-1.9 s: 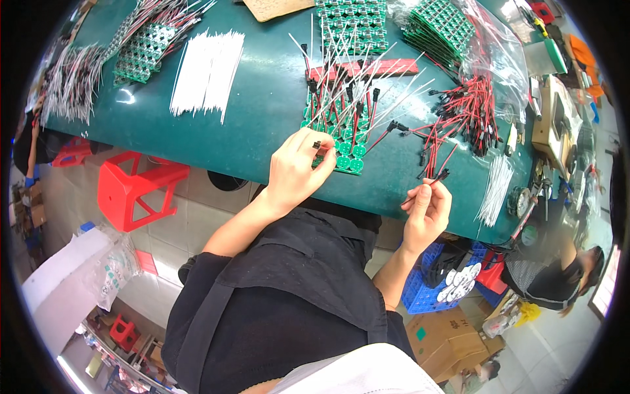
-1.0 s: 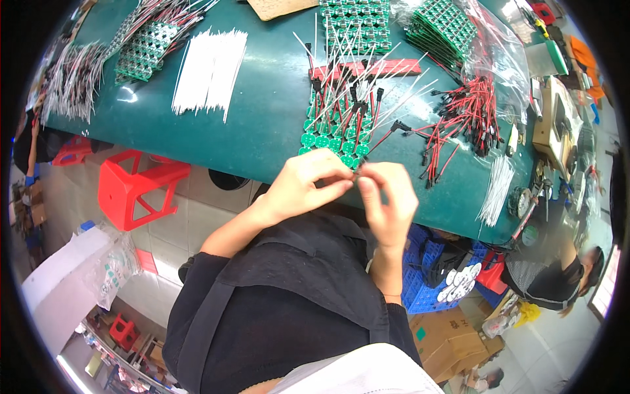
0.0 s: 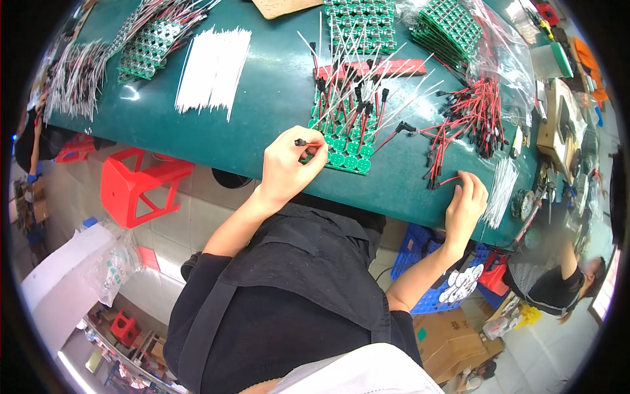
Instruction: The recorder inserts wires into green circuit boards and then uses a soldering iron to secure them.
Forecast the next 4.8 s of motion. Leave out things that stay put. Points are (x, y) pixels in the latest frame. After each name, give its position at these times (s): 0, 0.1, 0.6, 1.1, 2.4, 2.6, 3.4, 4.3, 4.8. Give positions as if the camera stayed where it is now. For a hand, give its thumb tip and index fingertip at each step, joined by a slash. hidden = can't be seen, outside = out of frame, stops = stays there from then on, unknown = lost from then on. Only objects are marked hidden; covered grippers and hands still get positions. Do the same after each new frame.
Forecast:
red-black connector wire: (309, 145) (312, 147) (321, 131) (331, 116) (331, 116) (331, 116) hidden hidden hidden
red-black connector wire: (451, 180) (450, 187) (422, 200) (301, 158) (296, 148) (291, 149) (299, 114) hidden hidden
bunch of grey wires: hidden hidden hidden hidden hidden hidden (499, 191) (512, 197) (453, 200)
left hand: (323, 146)/(319, 142) (323, 147)/(319, 145) (326, 144)/(319, 134) (322, 168)/(324, 160) (310, 144)/(307, 142) (308, 143)/(304, 142) (303, 134)/(290, 126) (224, 76)/(215, 77) (215, 74)/(217, 77)
right hand: (457, 185)/(462, 179) (458, 189)/(463, 184) (427, 195)/(429, 187) (331, 179)/(336, 173) (379, 173)/(380, 172) (375, 171)/(377, 172) (493, 198)/(498, 199) (506, 206)/(505, 203) (438, 192)/(439, 185)

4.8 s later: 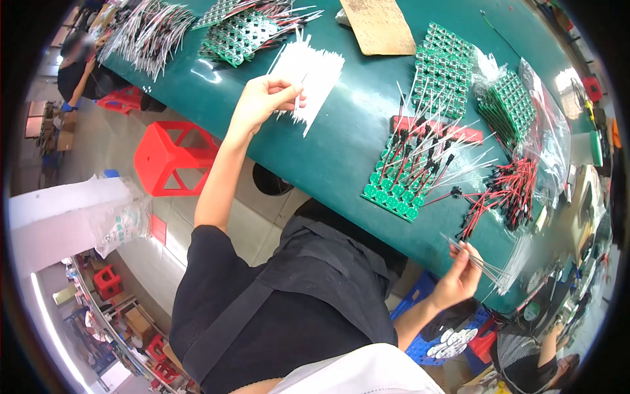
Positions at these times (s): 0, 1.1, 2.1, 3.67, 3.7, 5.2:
bunch of grey wires: (475, 260) (408, 194) (422, 198) (427, 203) (427, 202) (437, 209)
bunch of white wires: (298, 79) (353, 148) (388, 164) (394, 169) (394, 169) (393, 175)
left hand: (301, 87)/(300, 89) (364, 178)/(365, 168) (366, 180)/(371, 169) (375, 186)/(383, 174) (375, 186)/(384, 173) (387, 191)/(395, 173)
right hand: (464, 250)/(467, 244) (383, 188)/(390, 185) (394, 191)/(402, 187) (405, 198)/(411, 196) (405, 197)/(411, 196) (414, 203)/(421, 200)

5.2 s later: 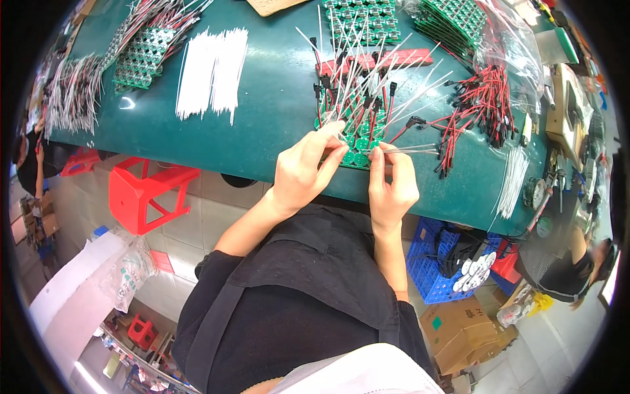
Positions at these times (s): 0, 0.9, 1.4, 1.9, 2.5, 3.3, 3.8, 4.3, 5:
bunch of grey wires: (404, 150) (411, 154) (415, 152) (413, 151) (411, 151) (407, 137) (477, 188) (509, 209) hidden
bunch of white wires: (340, 128) (345, 146) (346, 147) (346, 147) (352, 151) (359, 149) (359, 148) (362, 146) (374, 140)
left hand: (341, 148)/(340, 125) (351, 150)/(347, 143) (351, 149)/(348, 143) (352, 149)/(349, 144) (360, 154)/(356, 143) (364, 153)/(360, 147) (364, 151)/(361, 147) (365, 151)/(363, 146) (369, 148)/(365, 135)

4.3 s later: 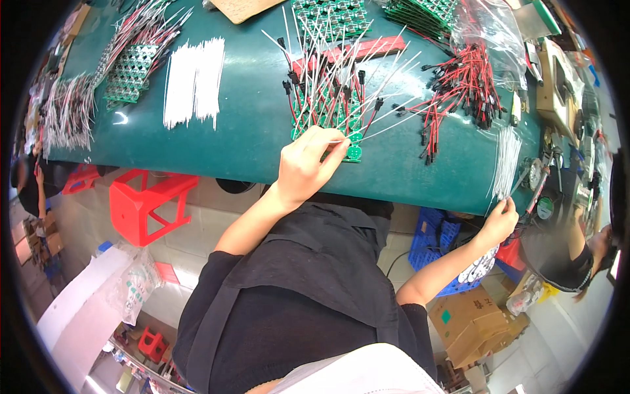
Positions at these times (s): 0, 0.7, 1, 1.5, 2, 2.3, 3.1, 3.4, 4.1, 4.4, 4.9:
bunch of white wires: (342, 139) (353, 132) hidden hidden hidden hidden hidden hidden hidden hidden hidden
red-black connector wire: hidden hidden hidden (420, 151) (406, 158) (369, 171) (338, 153) (339, 156) (339, 159) (344, 155) (348, 129)
red-black connector wire: hidden hidden hidden hidden hidden (415, 156) (415, 156) (416, 153) (428, 157) (429, 161) (360, 165)
left hand: (345, 143)/(341, 139) (350, 141)/(342, 127) (362, 172)/(358, 165) (347, 162)/(352, 157) (354, 172)/(361, 164) (358, 176)/(368, 167) (349, 158)/(350, 148) (348, 156)/(349, 150) (347, 157)/(350, 150) (349, 155)/(349, 150) (357, 174)/(355, 157)
right hand: (505, 200)/(511, 197) (428, 156)/(441, 157) (411, 162)/(415, 170) (376, 163)/(393, 174) (384, 154)/(400, 160) (362, 196)/(374, 195) (417, 166)/(409, 143) (424, 158)/(423, 149) (419, 162)/(421, 156) (414, 166)/(416, 163) (375, 180)/(377, 175)

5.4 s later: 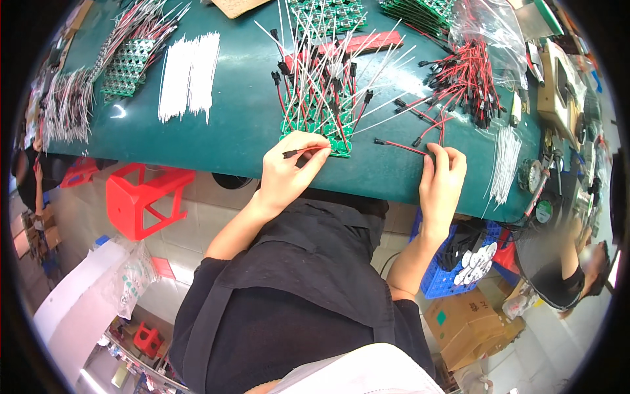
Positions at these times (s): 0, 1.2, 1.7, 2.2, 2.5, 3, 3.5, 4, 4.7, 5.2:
red-black connector wire: (304, 150) (313, 170) (325, 134) stops
red-black connector wire: (401, 146) (434, 169) (400, 172) (312, 167) (290, 141) (296, 150) (308, 141) (318, 129) stops
red-black connector wire: (430, 129) (430, 129) (430, 129) (430, 129) (431, 129) (473, 143) (418, 176) (294, 162) (279, 139) (279, 148)
red-black connector wire: hidden hidden hidden hidden hidden (404, 126) (404, 126) (404, 126) (403, 128) (403, 143)
left hand: (325, 151)/(324, 143) (326, 153)/(325, 149) (335, 147)/(324, 137) (331, 173)/(332, 163) (310, 151)/(308, 145) (314, 148)/(309, 141) (320, 145)/(312, 140) (319, 178)/(316, 163) (301, 147)/(297, 139) (302, 147)/(297, 141)
right hand: (429, 157)/(433, 148) (433, 177)/(434, 175) (405, 181)/(406, 182) (365, 168)/(365, 164) (445, 136)/(447, 117) (465, 144)/(469, 143) (408, 184)/(413, 169) (326, 180)/(327, 174) (401, 150)/(412, 147) (398, 164)/(405, 168)

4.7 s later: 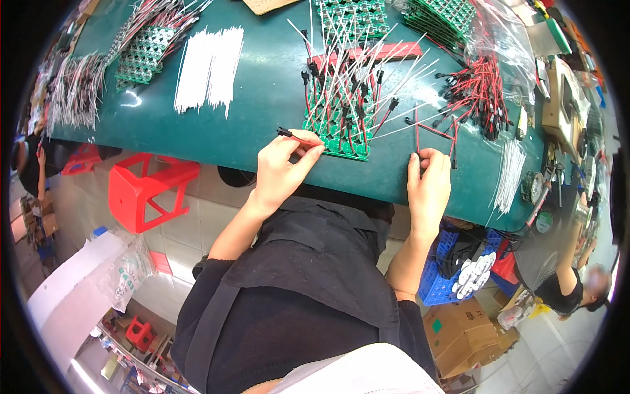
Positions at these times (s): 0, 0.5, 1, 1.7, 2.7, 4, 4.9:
red-black connector wire: (299, 139) (300, 148) (314, 120) stops
red-black connector wire: (417, 136) (417, 150) (360, 187) (285, 140) (290, 147) (307, 128) (307, 128)
bunch of white wires: hidden hidden hidden hidden hidden (218, 72) (251, 108)
bunch of grey wires: hidden hidden hidden hidden hidden (515, 184) (482, 193)
left hand: (319, 148)/(316, 141) (320, 149)/(316, 142) (333, 165)/(335, 152) (303, 148)/(303, 141) (307, 147)/(304, 145) (224, 70)/(216, 71) (255, 121)/(251, 111)
right hand: (413, 157)/(424, 155) (411, 170)/(417, 175) (370, 211)/(374, 215) (395, 165)/(392, 173) (395, 164)/(392, 173) (516, 187)/(520, 187) (473, 193)/(471, 185)

